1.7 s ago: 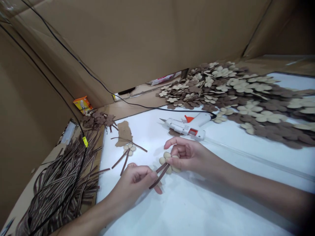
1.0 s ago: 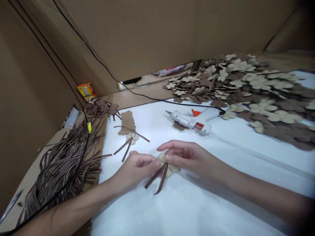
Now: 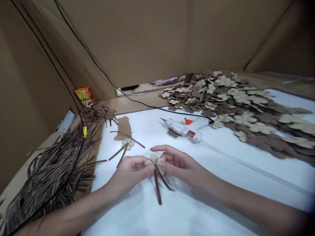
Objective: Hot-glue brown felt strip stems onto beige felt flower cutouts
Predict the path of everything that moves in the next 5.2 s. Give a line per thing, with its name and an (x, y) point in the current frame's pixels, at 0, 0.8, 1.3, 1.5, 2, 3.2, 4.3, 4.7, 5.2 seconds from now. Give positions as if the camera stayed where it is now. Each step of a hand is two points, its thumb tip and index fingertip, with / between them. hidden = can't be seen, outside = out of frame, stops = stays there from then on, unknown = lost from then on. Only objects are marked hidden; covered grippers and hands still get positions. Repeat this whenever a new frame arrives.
beige and brown felt flower with strip stems: (155, 163) (150, 162) (150, 162) (151, 161) (125, 150) (145, 147) (143, 144) (142, 143) (145, 137)
left hand: (158, 165)/(157, 172) (153, 160)/(151, 167) (153, 160)/(151, 167) (152, 161)/(152, 164) (130, 152)/(127, 163) (147, 156)/(154, 156) (154, 165)/(157, 161) (156, 167)/(158, 164) (146, 157)/(157, 161)
right hand: (158, 162)/(151, 152) (156, 176)/(151, 156) (154, 175)/(150, 156) (156, 172)/(150, 157) (159, 157)/(151, 156) (140, 140)/(142, 142) (139, 137)/(140, 140) (138, 137)/(140, 140) (138, 131)/(142, 135)

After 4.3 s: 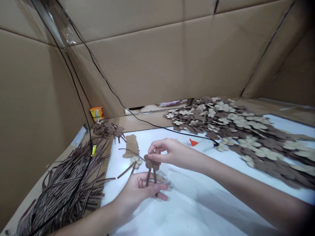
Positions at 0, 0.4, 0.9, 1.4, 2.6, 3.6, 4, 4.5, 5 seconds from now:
beige and brown felt flower with strip stems: (152, 163) (152, 162) (154, 156) (155, 155) (157, 155) (155, 154) (152, 162) stops
left hand: (164, 185)/(166, 182) (165, 186)/(167, 184) (156, 176)/(166, 181) (153, 173)/(168, 183) (159, 180)/(169, 193) (157, 176)/(160, 174) (154, 172)/(153, 177) (156, 173)/(155, 176) (161, 181)/(154, 179)
right hand: (149, 156)/(150, 159) (148, 156)/(149, 159) (149, 150)/(151, 154) (149, 148)/(153, 152) (153, 155)/(149, 146) (151, 155)/(149, 148) (150, 162)/(144, 156) stops

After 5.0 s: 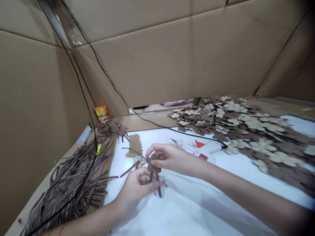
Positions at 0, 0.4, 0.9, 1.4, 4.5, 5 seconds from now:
brown felt strip: (136, 152) (136, 152) (136, 152) (136, 152) (136, 152) (142, 158)
left hand: (163, 182)/(157, 180) (163, 183)/(157, 179) (160, 177)/(161, 178) (157, 172)/(162, 180) unknown
right hand: (152, 163)/(147, 159) (152, 161)/(147, 157) (151, 159)/(147, 154) (149, 162)/(148, 154) (183, 156)/(177, 155) (215, 152)/(220, 158)

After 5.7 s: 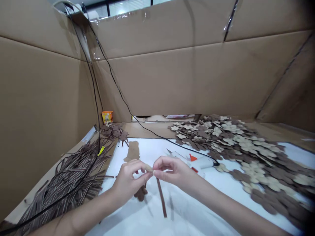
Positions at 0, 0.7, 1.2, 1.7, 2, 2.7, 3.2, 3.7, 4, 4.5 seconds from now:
brown felt strip: (156, 173) (157, 177) (156, 180) (153, 183) (155, 184) (156, 182) (155, 182) stops
left hand: (153, 173)/(151, 176) (158, 179)/(157, 188) (157, 180)/(158, 192) (160, 182)/(158, 191) (162, 185)/(160, 193) (165, 196)/(160, 197) (158, 178)/(157, 181) (157, 177)/(152, 183) (157, 178)/(152, 184) (156, 176)/(154, 183)

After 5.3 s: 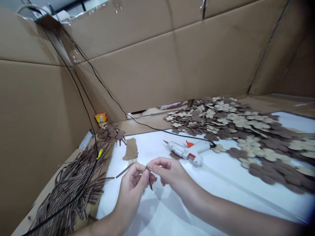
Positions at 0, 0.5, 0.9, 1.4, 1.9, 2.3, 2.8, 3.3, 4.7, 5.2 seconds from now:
brown felt strip: (149, 174) (148, 173) (148, 171) (150, 174) (148, 171) (118, 175) (121, 185) (142, 193) (159, 213) (160, 212)
beige felt flower with brown back: hidden hidden hidden hidden hidden (139, 184) (139, 184) (142, 185) (155, 179) (155, 179)
white hot glue gun with orange trigger: (188, 152) (188, 152) (188, 152) (188, 152) (188, 152) (188, 152) (191, 146) (188, 155) hidden (203, 178)
left hand: (150, 169)/(150, 177) (151, 170)/(152, 179) (149, 171)/(152, 177) (151, 168)/(151, 177) (148, 169)/(147, 176) (123, 168)/(121, 180) (128, 182)/(128, 192) (136, 199)/(148, 198) (155, 212)/(158, 218) (152, 209)/(154, 215)
right hand: (148, 164)/(149, 174) (148, 163)/(148, 171) (149, 164)/(149, 175) (151, 163)/(152, 173) (151, 162)/(148, 171) (211, 151)/(188, 146) (195, 144)/(184, 141) (198, 148)/(183, 148) unknown

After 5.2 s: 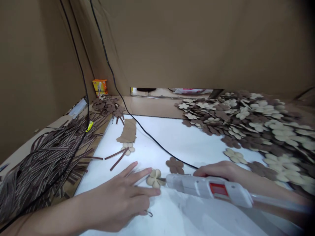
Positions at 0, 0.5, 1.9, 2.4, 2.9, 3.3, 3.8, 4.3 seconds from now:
brown felt strip: (148, 213) (148, 211) (147, 208) (147, 207) (137, 199) (118, 184) (108, 200) (108, 211)
beige felt flower with brown back: (155, 179) (155, 179) (155, 179) (155, 179) (155, 179) (155, 179) (138, 171) (154, 196)
white hot glue gun with orange trigger: (213, 188) (215, 190) (216, 190) (215, 194) (204, 159) (200, 160) (201, 161) (204, 164)
left hand: (140, 208)/(140, 214) (142, 209)/(143, 214) (142, 207)/(149, 213) (142, 209)/(158, 204) (132, 197)/(147, 194) (126, 170)/(124, 184) (122, 184)/(118, 196) (125, 193)/(118, 210)
right hand: (214, 191)/(196, 189) (209, 189)/(201, 190) (213, 189)/(205, 190) (215, 190)/(208, 189) (222, 161)/(202, 146) (229, 160)/(203, 143) (139, 164)/(128, 173) (159, 178)/(161, 176)

